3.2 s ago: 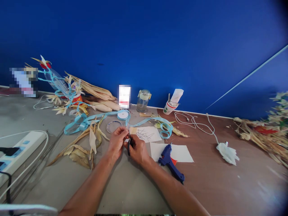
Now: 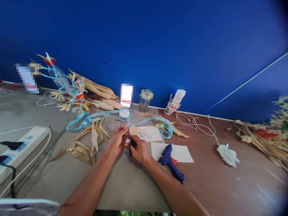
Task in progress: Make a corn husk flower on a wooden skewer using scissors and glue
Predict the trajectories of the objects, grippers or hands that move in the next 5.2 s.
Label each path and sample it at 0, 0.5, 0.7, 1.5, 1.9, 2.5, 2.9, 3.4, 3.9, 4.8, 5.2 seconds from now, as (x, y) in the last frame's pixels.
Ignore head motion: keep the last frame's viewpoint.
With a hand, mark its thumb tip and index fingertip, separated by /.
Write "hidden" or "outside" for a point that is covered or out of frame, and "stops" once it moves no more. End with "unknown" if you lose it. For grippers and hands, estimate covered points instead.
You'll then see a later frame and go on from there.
black-handled scissors: (130, 140) (130, 139) (130, 140) (134, 132) (131, 130) (134, 134) (134, 141) stops
small corn husk piece: (128, 137) (128, 137) (128, 137) (123, 129) (120, 129) (125, 131) (127, 130) (131, 129) (131, 129) (131, 130) (127, 131)
left hand: (130, 128)/(126, 130) (131, 128)/(127, 131) (130, 129)/(127, 131) (125, 125)/(124, 127) (122, 124)/(120, 125) (126, 126)/(126, 126) (126, 126)/(127, 128) (130, 128)/(131, 130) (131, 128)/(131, 131) (133, 130)/(131, 134) (125, 126)/(124, 131)
right hand: (127, 144)/(127, 138) (127, 143)/(127, 139) (127, 143)/(127, 138) (133, 138)/(136, 130) (130, 131)/(132, 126) (135, 140)/(137, 135) (137, 131)/(134, 131) (132, 129)/(132, 130) (132, 129)/(133, 131) (132, 132)/(135, 134) (133, 133)/(137, 134)

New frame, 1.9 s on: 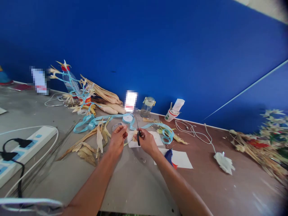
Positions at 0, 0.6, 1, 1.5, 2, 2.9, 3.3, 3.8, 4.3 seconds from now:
black-handled scissors: (138, 132) (139, 137) (140, 143) stops
small corn husk piece: (126, 131) (130, 134) (132, 133) (136, 132) (136, 133) (136, 133) (133, 134) (133, 132) (132, 131)
left hand: (128, 127)/(126, 128) (131, 129)/(132, 129) (131, 129)/(132, 131) (135, 132)/(135, 133) (136, 131)/(135, 134) (138, 133)/(136, 137) (131, 129)/(129, 133) stops
right hand: (135, 134)/(136, 129) (138, 143)/(139, 139) (141, 134)/(138, 134) (137, 132)/(137, 133) (137, 132)/(138, 134) (136, 135)/(139, 137) (139, 135)/(141, 137) (135, 132)/(135, 134) (132, 137)/(134, 140)

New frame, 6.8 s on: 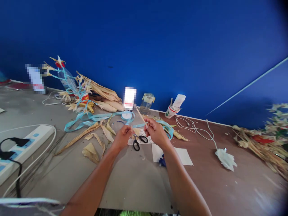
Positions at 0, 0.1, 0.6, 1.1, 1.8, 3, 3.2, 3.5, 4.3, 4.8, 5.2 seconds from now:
wooden skewer: (144, 120) (143, 124) (134, 129) (134, 131) (138, 131) (143, 142) (142, 143) (140, 142) (142, 144) (154, 138) (140, 145)
left hand: (134, 130)/(132, 133) (135, 130)/(133, 132) (136, 130)/(133, 130) (132, 126)/(130, 127) (137, 131)/(137, 132) (135, 128)/(132, 132) (137, 131)/(135, 133) (138, 132)/(135, 136) (139, 133)/(136, 137) (132, 128)/(128, 132) (135, 130)/(132, 133)
right hand: (148, 127)/(143, 121) (147, 131)/(143, 126) (140, 133)/(135, 133) (137, 134)/(134, 137) (138, 128)/(138, 138) (144, 124)/(138, 136) (138, 129)/(136, 139) (136, 131)/(134, 140) (137, 130)/(141, 141) (153, 123)/(155, 134) (136, 129)/(134, 140)

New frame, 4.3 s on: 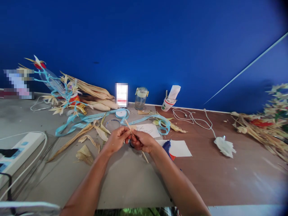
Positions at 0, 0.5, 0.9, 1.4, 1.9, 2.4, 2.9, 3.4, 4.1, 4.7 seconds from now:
small corn husk piece: (131, 131) (124, 131) (128, 131) (130, 131) (123, 132) (131, 130) (134, 131) (134, 132) (133, 133) (133, 136)
wooden skewer: (137, 142) (149, 134) (135, 143) (135, 141) (141, 137) (137, 136) (141, 134) (141, 135) (140, 134) (140, 137)
left hand: (132, 131)/(130, 135) (125, 126)/(121, 131) (128, 128)/(126, 132) (131, 131)/(128, 134) (124, 126)/(121, 130) (132, 129)/(129, 132) (135, 133)/(132, 137) (136, 136)/(131, 138) (135, 135)/(132, 135) (134, 136)/(130, 138)
right hand: (131, 128)/(135, 139) (146, 118)/(149, 130) (129, 127)/(128, 139) (130, 128)/(133, 139) (140, 121)/(144, 133) (132, 129)/(135, 131) (134, 132)/(137, 136) (134, 135)/(137, 137) (133, 137)/(137, 140) (132, 139)/(135, 139)

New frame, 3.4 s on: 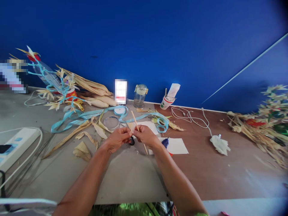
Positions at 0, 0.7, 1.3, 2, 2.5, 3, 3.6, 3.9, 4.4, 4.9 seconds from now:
left hand: (134, 133)/(129, 135) (133, 132)/(130, 133) (132, 133)/(128, 135) (133, 133)/(132, 133) (129, 135)/(131, 136) (128, 136)/(130, 137) (131, 136)/(130, 137) (128, 136)/(130, 136) (132, 131)/(128, 134) (132, 132)/(129, 135)

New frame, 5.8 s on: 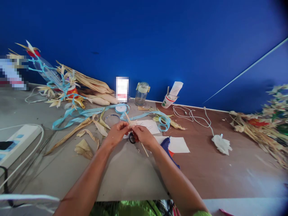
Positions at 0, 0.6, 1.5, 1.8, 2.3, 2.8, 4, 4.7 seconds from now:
small corn husk piece: (132, 125) (133, 126) (131, 124) (131, 127) (132, 126) (130, 125) (113, 114) (121, 118)
wooden skewer: (137, 136) (138, 137) (138, 136) (138, 137) (138, 138) (149, 132) (128, 146) (128, 148)
left hand: (133, 126)/(130, 129) (134, 129)/(130, 132) (131, 125)/(130, 128) (132, 127)/(131, 130) (133, 129)/(129, 133) (129, 127)/(126, 130) (115, 117)/(112, 117) (123, 120)/(121, 122)
right hand: (131, 125)/(132, 133) (132, 124)/(137, 137) (137, 119)/(132, 133) (129, 125)/(132, 136) (133, 124)/(138, 138) (145, 118)/(151, 131) (122, 138)/(120, 135) (133, 137)/(135, 132)

